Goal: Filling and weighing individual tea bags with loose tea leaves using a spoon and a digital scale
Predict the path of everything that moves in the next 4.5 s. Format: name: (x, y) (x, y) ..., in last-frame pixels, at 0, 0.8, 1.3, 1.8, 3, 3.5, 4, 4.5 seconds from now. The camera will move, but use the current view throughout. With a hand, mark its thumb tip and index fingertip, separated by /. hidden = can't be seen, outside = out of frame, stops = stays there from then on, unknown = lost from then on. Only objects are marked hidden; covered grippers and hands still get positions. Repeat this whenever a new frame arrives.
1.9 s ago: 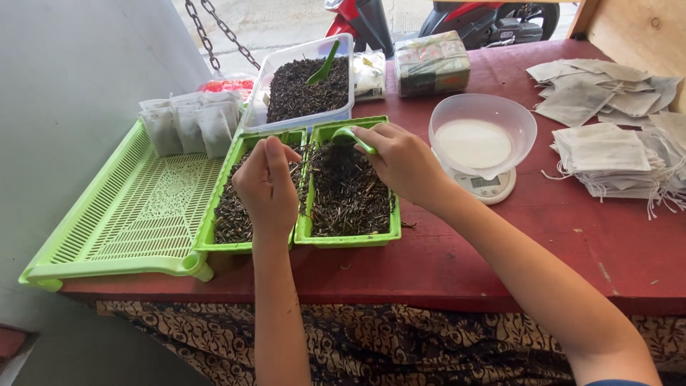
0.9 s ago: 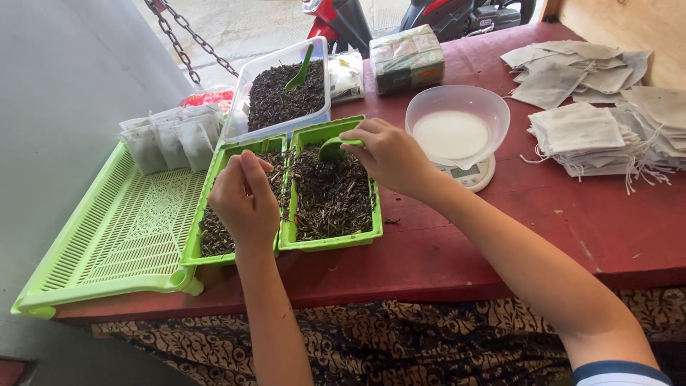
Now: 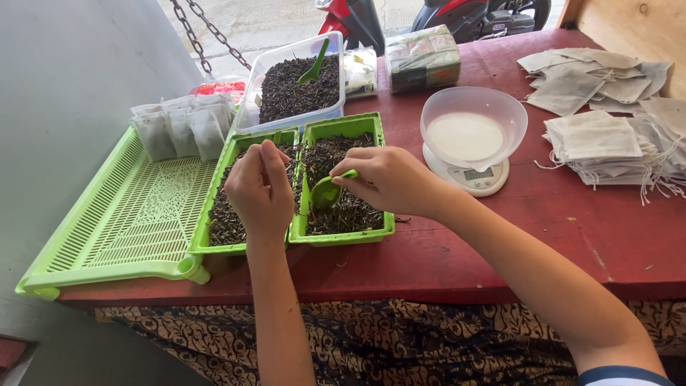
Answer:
green plastic spoon: (329, 188) (324, 190) (330, 171) (337, 155) (361, 156) (359, 160) (364, 149) (362, 148)
right hand: (338, 182)/(338, 178) (334, 191)/(339, 186) (341, 174)/(342, 169) (349, 156)/(345, 152) (363, 155)/(362, 163) (358, 155)/(360, 171) (366, 136)/(362, 154) (369, 137)/(366, 152)

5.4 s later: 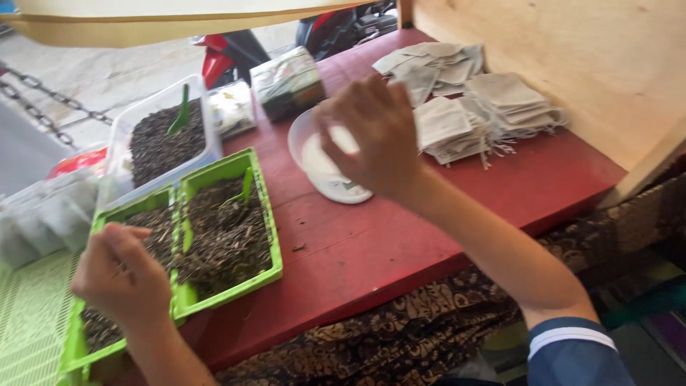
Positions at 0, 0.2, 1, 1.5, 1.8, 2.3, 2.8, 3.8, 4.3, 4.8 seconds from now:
white drawstring tea bag: (442, 120) (442, 120) (445, 114) (446, 105) (375, 119) (337, 134) (333, 140) (317, 133) (312, 128) (311, 129)
left hand: (107, 228)/(144, 232) (130, 245)/(188, 245) (444, 156)/(451, 127) (432, 114)/(430, 110) (355, 104)/(346, 110) (335, 143)/(335, 149) (331, 152)/(333, 145) (323, 143)/(317, 128) (322, 147)/(314, 129) (316, 148)/(311, 132)
right hand: (319, 120)/(331, 119) (422, 108)/(431, 106) (466, 131)/(468, 125) (463, 100)/(468, 94) (389, 86)/(388, 77) (353, 125)/(348, 123) (341, 145)/(340, 129) (327, 151)/(334, 144) (326, 157)/(334, 149) (324, 155)/(332, 148)

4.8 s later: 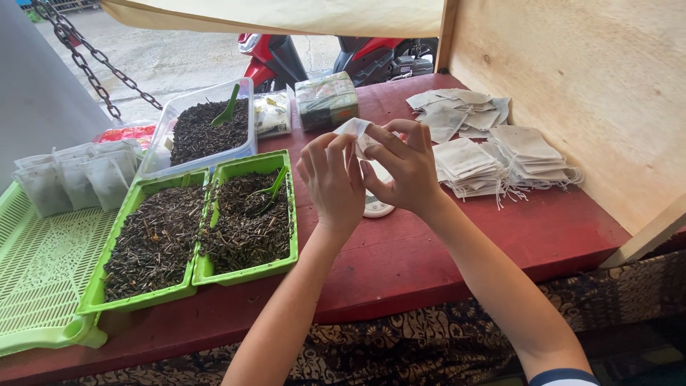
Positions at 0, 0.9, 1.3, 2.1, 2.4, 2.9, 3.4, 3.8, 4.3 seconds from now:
white drawstring tea bag: (355, 135) (334, 133) (349, 128) (341, 145) (332, 152) (320, 158) (311, 169) (315, 166) (321, 167)
left hand: (354, 154)/(353, 138) (336, 150)/(337, 141) (346, 150)/(348, 130) (322, 155)/(328, 142) (321, 158)/(322, 150) (304, 156)/(306, 150) (300, 149)/(299, 143) (307, 155)/(303, 150) (301, 159)/(303, 152)
right hand: (360, 161)/(368, 156) (364, 153)/(347, 139) (376, 146)/(353, 136) (370, 154)/(347, 156) (359, 157)/(342, 163) (345, 169)/(325, 164) (351, 165)/(332, 156) (354, 163)/(339, 153) (358, 164)/(344, 164)

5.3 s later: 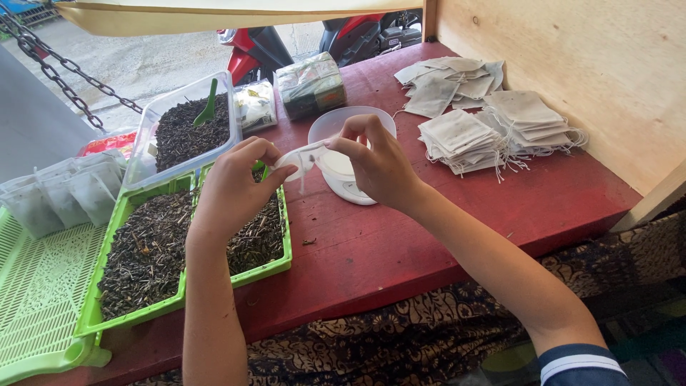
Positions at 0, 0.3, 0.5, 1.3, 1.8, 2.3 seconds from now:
white drawstring tea bag: (303, 159) (306, 155) (301, 171) (302, 154) (298, 151) (297, 146)
left hand: (291, 172)/(279, 165) (300, 162)/(299, 142) (298, 156)/(300, 149) (289, 155)/(285, 129) (303, 174)/(298, 132) (291, 167)/(295, 139)
right hand: (349, 142)/(330, 144) (349, 141)/(327, 142) (334, 154)/(318, 153) (330, 145)/(324, 146) (327, 154)/(310, 137) (321, 161)/(309, 161)

